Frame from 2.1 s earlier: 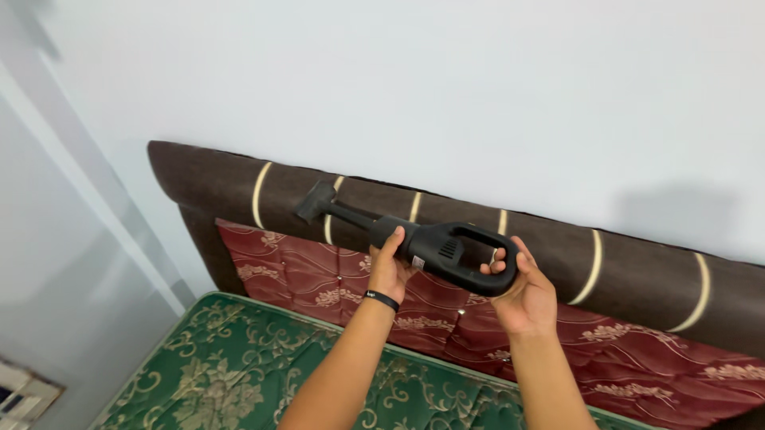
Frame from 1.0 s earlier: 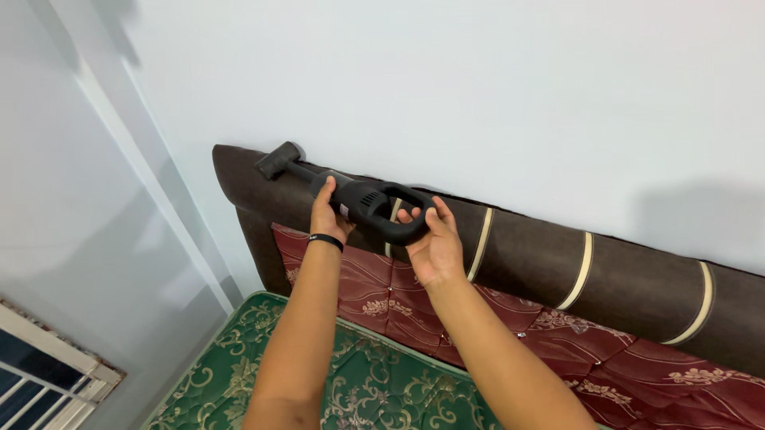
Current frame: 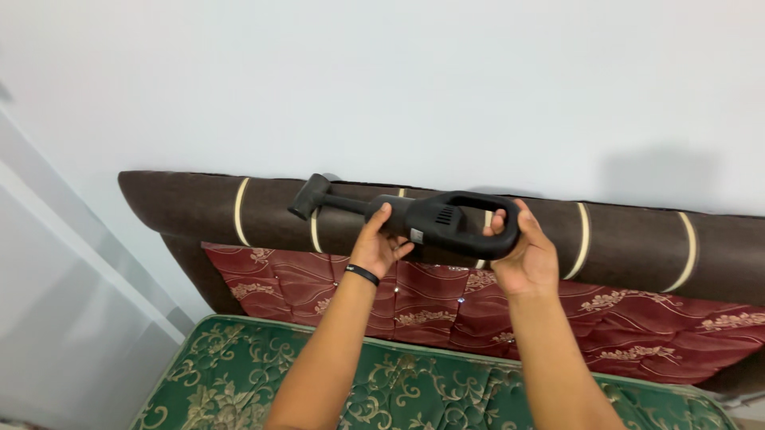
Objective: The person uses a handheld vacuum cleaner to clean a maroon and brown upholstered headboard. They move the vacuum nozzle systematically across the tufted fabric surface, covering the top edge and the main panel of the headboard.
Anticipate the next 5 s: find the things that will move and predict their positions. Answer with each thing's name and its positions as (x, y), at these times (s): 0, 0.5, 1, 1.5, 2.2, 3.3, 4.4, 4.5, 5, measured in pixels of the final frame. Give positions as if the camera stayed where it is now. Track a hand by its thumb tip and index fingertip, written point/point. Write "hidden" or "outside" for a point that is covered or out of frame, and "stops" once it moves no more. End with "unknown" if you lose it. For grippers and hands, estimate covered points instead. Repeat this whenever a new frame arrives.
black handheld vacuum cleaner: (418, 219) (509, 242) (452, 255) (400, 261) (511, 301) (445, 293) (643, 283) (633, 281) (556, 249)
left hand: (386, 205)/(397, 209) (471, 228)/(473, 230) (420, 252)/(426, 246) (368, 257)/(374, 249) (477, 297)/(480, 281) (418, 289)/(420, 281) (596, 262)/(599, 286) (588, 260)/(590, 281) (504, 238)/(516, 249)
right hand: (526, 212)/(515, 200) (647, 248)/(631, 233) (566, 259)/(556, 240) (486, 267)/(479, 246) (638, 318)/(618, 298) (537, 300)/(530, 284) outside outside (692, 260)/(677, 233)

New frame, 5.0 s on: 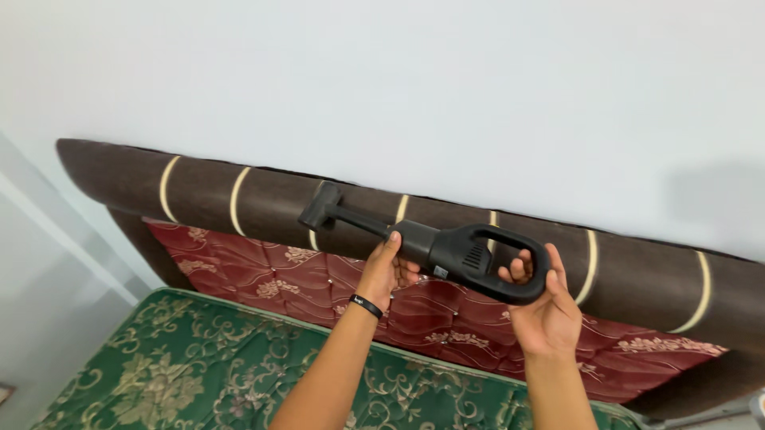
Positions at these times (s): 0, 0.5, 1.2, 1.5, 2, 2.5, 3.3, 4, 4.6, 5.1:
black handheld vacuum cleaner: (440, 250) (406, 240) (345, 207) (327, 203) (365, 216) (416, 235) (518, 272) (415, 239) (532, 317) (460, 297)
left hand: (393, 233)/(409, 246) (360, 224)/(383, 242) (304, 187)/(334, 204) (291, 179)/(323, 196) (327, 192)/(357, 208) (376, 207)/(402, 223) (472, 238)/(499, 264) (375, 218)/(398, 233) (478, 291)/(498, 298) (419, 276)/(432, 273)
right hand: (552, 273)/(550, 246) (515, 260)/(517, 228) (442, 219)/(448, 202) (417, 222)/(425, 209) (468, 244)/(474, 227) (528, 276)/(534, 257) (688, 340)/(690, 315) (529, 265)/(533, 248) (711, 391)/(703, 372) (595, 350)/(565, 334)

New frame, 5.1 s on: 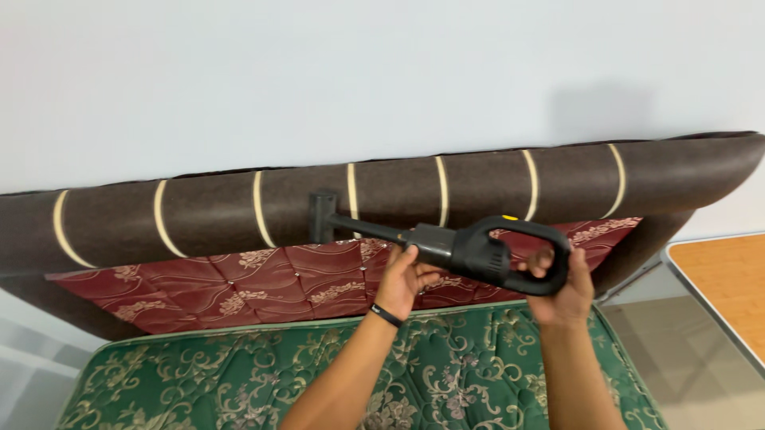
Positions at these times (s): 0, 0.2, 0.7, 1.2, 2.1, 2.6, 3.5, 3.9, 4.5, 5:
black handheld vacuum cleaner: (457, 251) (410, 250) (329, 262) (362, 261) (585, 247) (554, 241) (513, 232) (429, 235) (446, 226) (492, 236)
left hand: (413, 245)/(421, 237) (366, 248)/(373, 238) (285, 267)/(300, 259) (320, 264)/(334, 256) (545, 237)/(547, 233) (517, 227)/(517, 228) (473, 223)/(469, 218) (390, 226)/(393, 221) (406, 206)/(413, 203) (452, 206)/(463, 213)
right hand: (583, 253)/(555, 249) (516, 251)/(495, 249) (408, 266)/(400, 255) (437, 266)/(433, 257) (682, 272)/(671, 260) (644, 266)/(635, 250) (625, 235)/(604, 221) (530, 237)/(515, 224) (551, 250)/(535, 233) (601, 292)/(594, 254)

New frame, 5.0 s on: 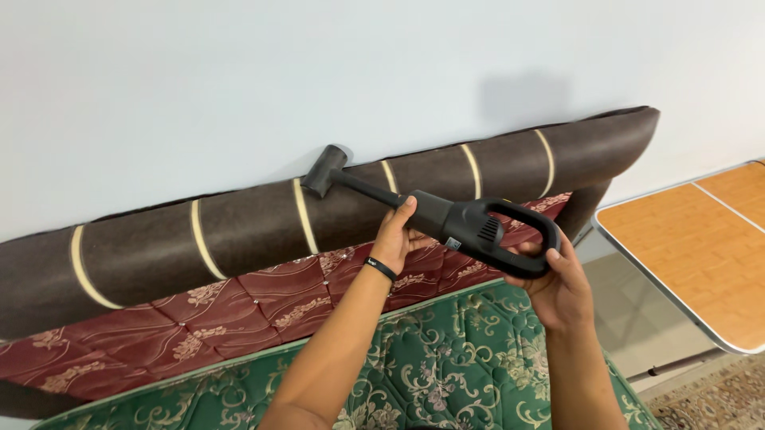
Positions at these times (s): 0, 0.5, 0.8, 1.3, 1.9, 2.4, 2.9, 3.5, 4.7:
black handheld vacuum cleaner: (452, 221) (495, 222) (513, 218) (559, 211) (567, 234) (530, 221) (515, 180) (476, 198) (494, 197)
left hand: (410, 198)/(421, 205) (454, 193)/(462, 197) (471, 189)/(479, 195) (523, 176)/(532, 186) (549, 182)/(565, 199) (507, 206)/(500, 196) (490, 269)/(510, 233) (429, 257)/(436, 254) (449, 266)/(467, 258)
right hand: (555, 253)/(542, 221) (596, 272)/(592, 236) (615, 270)/(608, 233) (660, 297)/(671, 247) (615, 303)/(650, 275) (561, 249)/(567, 253) (533, 211)/(536, 215) (469, 252)/(507, 220) (523, 206)/(524, 184)

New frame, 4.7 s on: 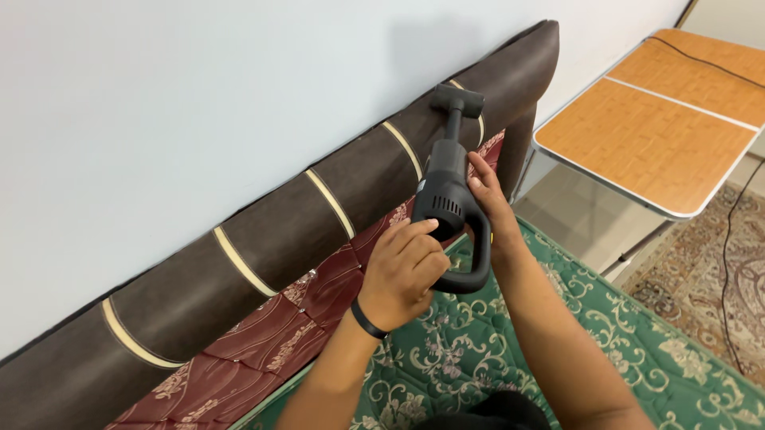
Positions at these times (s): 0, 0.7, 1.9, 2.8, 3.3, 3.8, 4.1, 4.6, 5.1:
black handheld vacuum cleaner: (445, 183) (507, 119) (527, 133) (542, 108) (506, 141) (410, 190) (361, 207) (404, 175) (438, 146)
left hand: (427, 274)/(442, 264) (491, 198)/(507, 184) (521, 210)/(534, 204) (531, 187)/(519, 162) (495, 219)/(492, 206) (373, 272)/(380, 260) (304, 307)/(320, 284) (365, 256)/(379, 247) (435, 233)/(395, 211)
right hand: (475, 179)/(468, 153) (531, 150)/(503, 147) (546, 125)/(523, 137) (562, 102)/(538, 105) (528, 142)/(498, 141) (435, 187)/(410, 188) (386, 203)/(360, 205) (427, 162)/(405, 179) (460, 131)/(430, 146)

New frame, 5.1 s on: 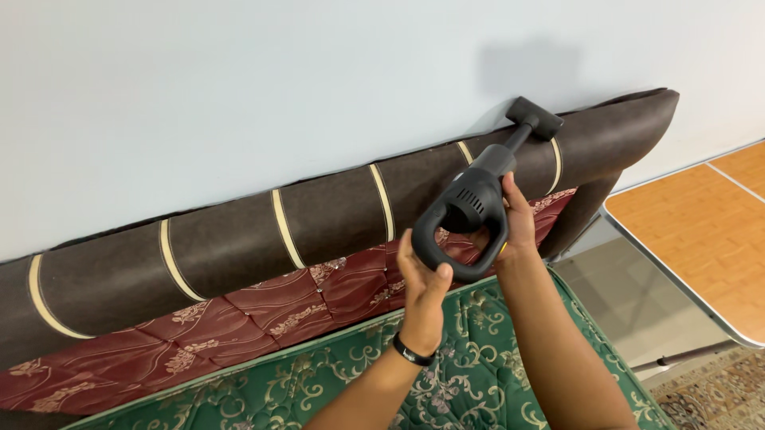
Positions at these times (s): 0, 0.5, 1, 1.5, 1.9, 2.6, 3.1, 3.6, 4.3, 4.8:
black handheld vacuum cleaner: (482, 182) (434, 194) (377, 208) (389, 206) (441, 188) (325, 236) (236, 280) (333, 232) (422, 216) (429, 230)
left hand: (443, 266)/(415, 229) (398, 257)/(383, 230) (325, 261)/(311, 249) (342, 256)/(328, 248) (399, 238)/(393, 229) (262, 299)/(250, 290) (155, 361)/(121, 363) (280, 301)/(263, 293) (376, 279)/(371, 272) (384, 307)/(390, 295)
right hand: (511, 174)/(476, 178) (463, 183)/(431, 185) (408, 201)/(380, 205) (419, 197)/(387, 204) (470, 180)/(442, 184) (355, 224)/(338, 224) (274, 263)/(258, 269) (367, 222)/(348, 221) (454, 209)/(425, 210) (460, 223)/(428, 222)

